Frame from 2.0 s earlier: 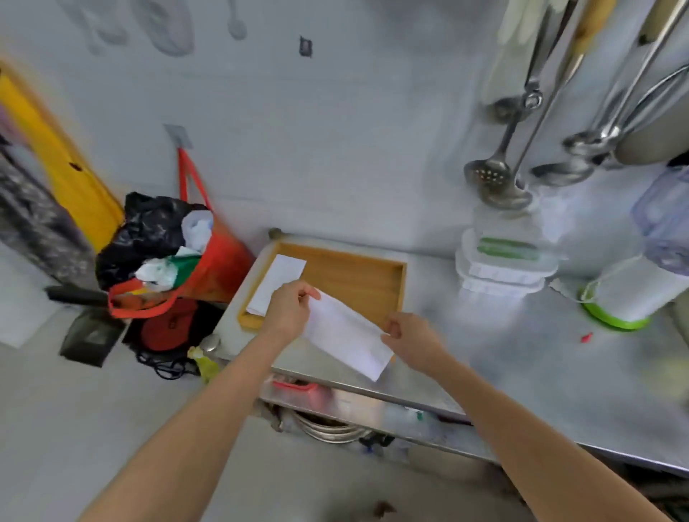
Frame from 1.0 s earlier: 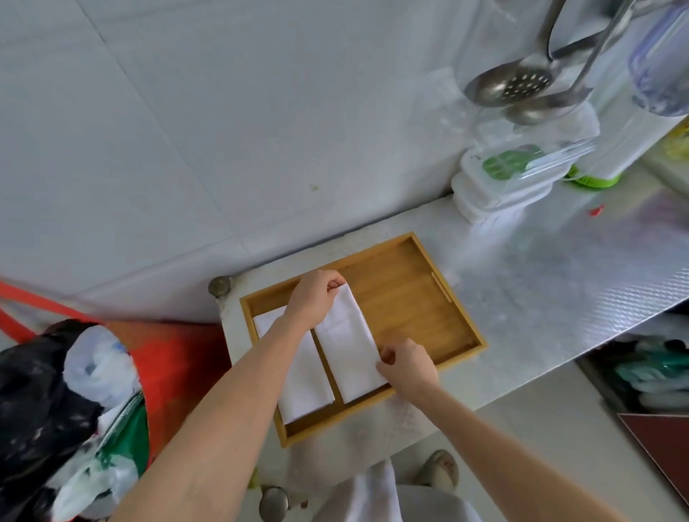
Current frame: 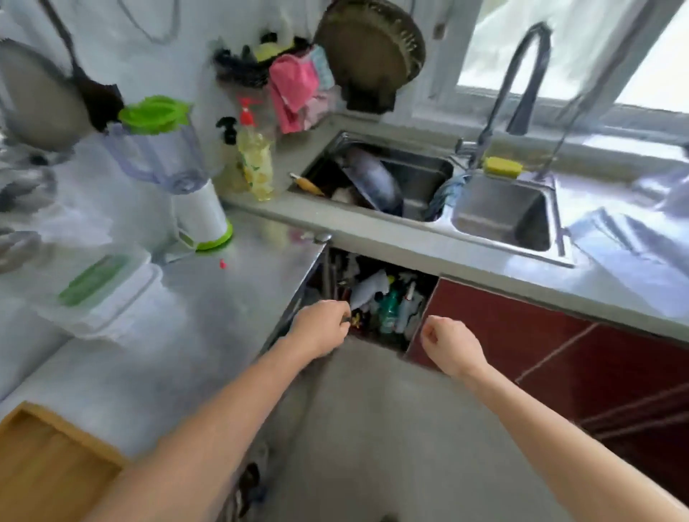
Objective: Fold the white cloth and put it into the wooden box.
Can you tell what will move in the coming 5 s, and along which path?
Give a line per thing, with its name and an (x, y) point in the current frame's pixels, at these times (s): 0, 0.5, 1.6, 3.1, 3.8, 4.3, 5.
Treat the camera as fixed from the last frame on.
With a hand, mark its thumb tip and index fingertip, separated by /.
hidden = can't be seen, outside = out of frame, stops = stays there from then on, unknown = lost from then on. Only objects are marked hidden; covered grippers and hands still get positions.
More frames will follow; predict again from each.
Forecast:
white cloth: hidden outside outside outside outside (668, 236) (663, 239)
left hand: (347, 320)/(348, 315) (539, 269)/(539, 267) (681, 230)/outside (662, 160)/(662, 167) (621, 260)/(607, 254) (593, 223)/(587, 226) (581, 226)/(575, 228)
right hand: (427, 334)/(427, 341) (625, 298)/(623, 301) outside outside outside (673, 251)/(673, 254) (667, 250)/(658, 255)

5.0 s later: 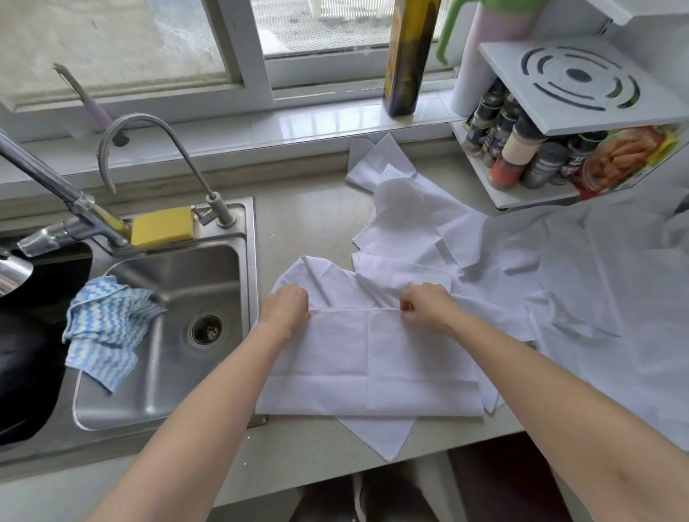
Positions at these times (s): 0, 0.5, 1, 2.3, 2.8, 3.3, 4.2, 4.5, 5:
white cloth: (368, 363) (369, 362) (406, 364) (399, 333) (394, 334) (382, 349) outside (381, 462) (373, 431)
left hand: (302, 306)/(299, 308) (306, 307)/(305, 305) (330, 324)/(317, 324) (313, 312)/(306, 296) (302, 302)/(294, 314) (284, 333)/(315, 312) outside (325, 430)/(321, 437) (319, 389)/(312, 401)
right hand: (409, 307)/(403, 312) (423, 314)/(430, 311) (452, 293)/(448, 297) (339, 408)/(334, 380) (315, 397)/(330, 400) (350, 399)/(330, 388) outside (436, 443)/(445, 463) (417, 386)/(414, 394)

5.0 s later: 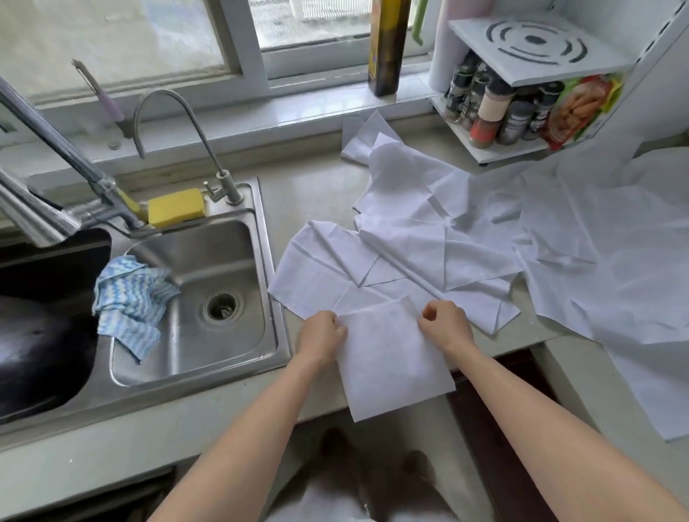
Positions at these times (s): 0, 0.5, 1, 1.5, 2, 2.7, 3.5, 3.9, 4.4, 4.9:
white cloth: (390, 358) (390, 358) (376, 328) (370, 325) (365, 316) (359, 300) (356, 304) (353, 308) (354, 306) (360, 304)
left hand: (338, 328)/(333, 335) (346, 322)/(337, 311) (348, 306)/(348, 280) (360, 348)/(360, 316) (363, 360)/(369, 336) (322, 293)/(318, 304) (310, 310)/(306, 306) (310, 309)/(306, 307) (344, 314)/(330, 286) (316, 298)/(314, 294)
right hand: (425, 318)/(423, 325) (429, 318)/(425, 319) (400, 292)/(395, 277) (420, 353)/(404, 328) (406, 335)/(408, 333) (382, 270)/(389, 272) (393, 272)/(380, 263) (366, 304)/(360, 273) (367, 303)/(361, 273) (391, 266)/(384, 267)

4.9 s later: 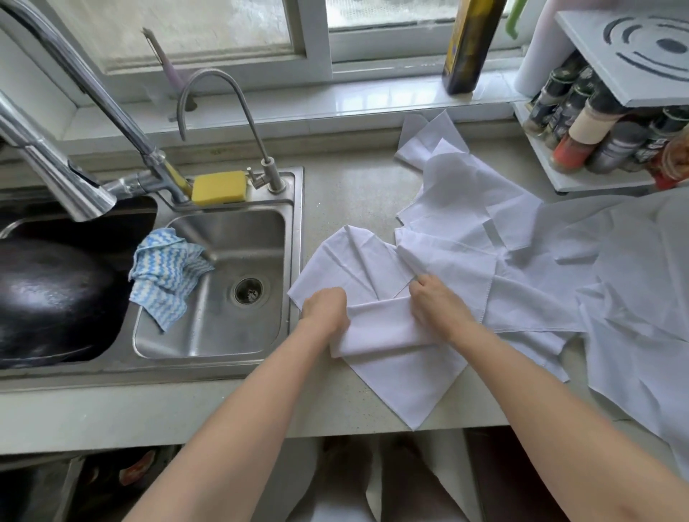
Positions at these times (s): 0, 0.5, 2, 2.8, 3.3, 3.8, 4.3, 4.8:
white cloth: (382, 326) (356, 303) hidden outside outside outside hidden hidden
left hand: (336, 311)/(336, 305) (305, 303)/(302, 318) unknown
right hand: (424, 293)/(416, 291) (392, 286)/(402, 287) outside outside outside outside outside (536, 389)/(539, 374)

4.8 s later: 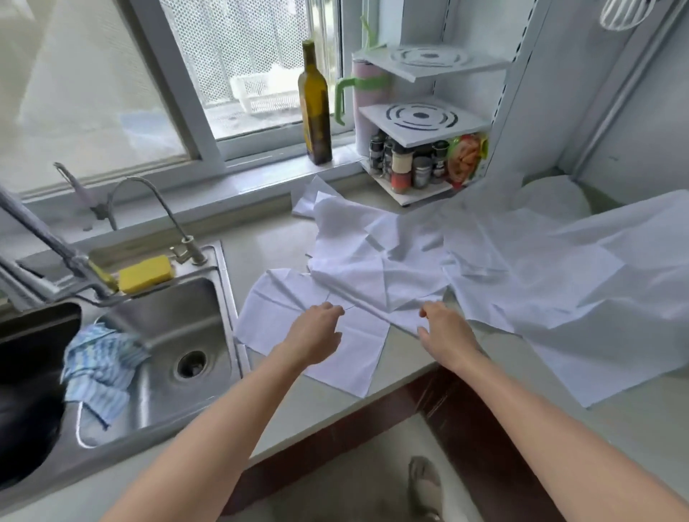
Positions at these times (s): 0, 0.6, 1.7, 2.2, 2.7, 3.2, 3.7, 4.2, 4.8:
white cloth: (377, 278) (377, 278) (382, 276) (331, 204) (352, 296) (362, 357) (361, 347) (358, 351) (353, 348)
left hand: (337, 328)/(342, 307) (372, 302)/(377, 279) (358, 282)/(328, 276) (270, 204)/(274, 202) (319, 347)/(312, 348) (338, 378)/(318, 375) (311, 315)/(310, 322) (298, 323)/(300, 319) (294, 316)/(299, 310)
right hand: (422, 322)/(423, 313) (432, 281)/(421, 277) (412, 258)/(423, 255) (392, 162)/(376, 164) (415, 298)/(421, 305) (413, 333)/(420, 332) (385, 294)/(384, 297) (379, 297)/(372, 295) (384, 293)/(372, 290)

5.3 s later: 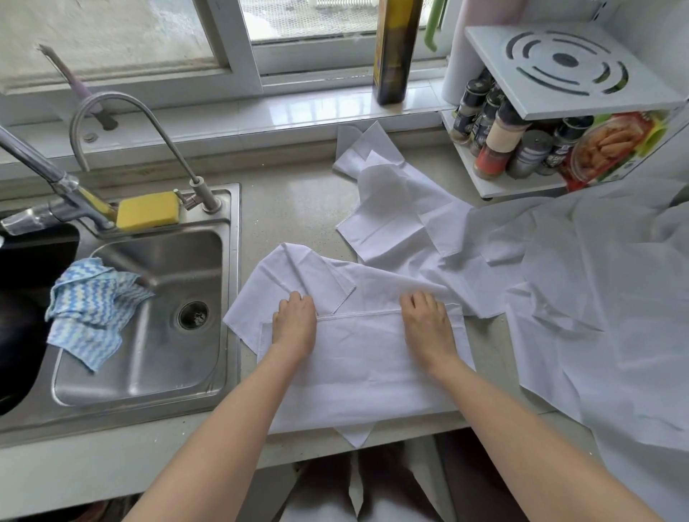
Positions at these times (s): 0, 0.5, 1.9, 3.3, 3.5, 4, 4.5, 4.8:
white cloth: (366, 369) (361, 367) (363, 364) (359, 401) (350, 378) (345, 377) stops
left hand: (304, 317)/(306, 308) (298, 309)/(302, 307) (357, 409)/(347, 342) (300, 331)/(312, 335) (259, 361)/(290, 377) (261, 361)/(291, 373) (300, 415)/(302, 380) (300, 434)/(300, 425)
right hand: (426, 323)/(411, 315) (421, 314)/(404, 308) (443, 373)/(474, 356) (382, 347)/(392, 368) (325, 372)/(325, 379) (295, 384)/(305, 375) (362, 428)/(359, 410) (388, 431)/(391, 429)

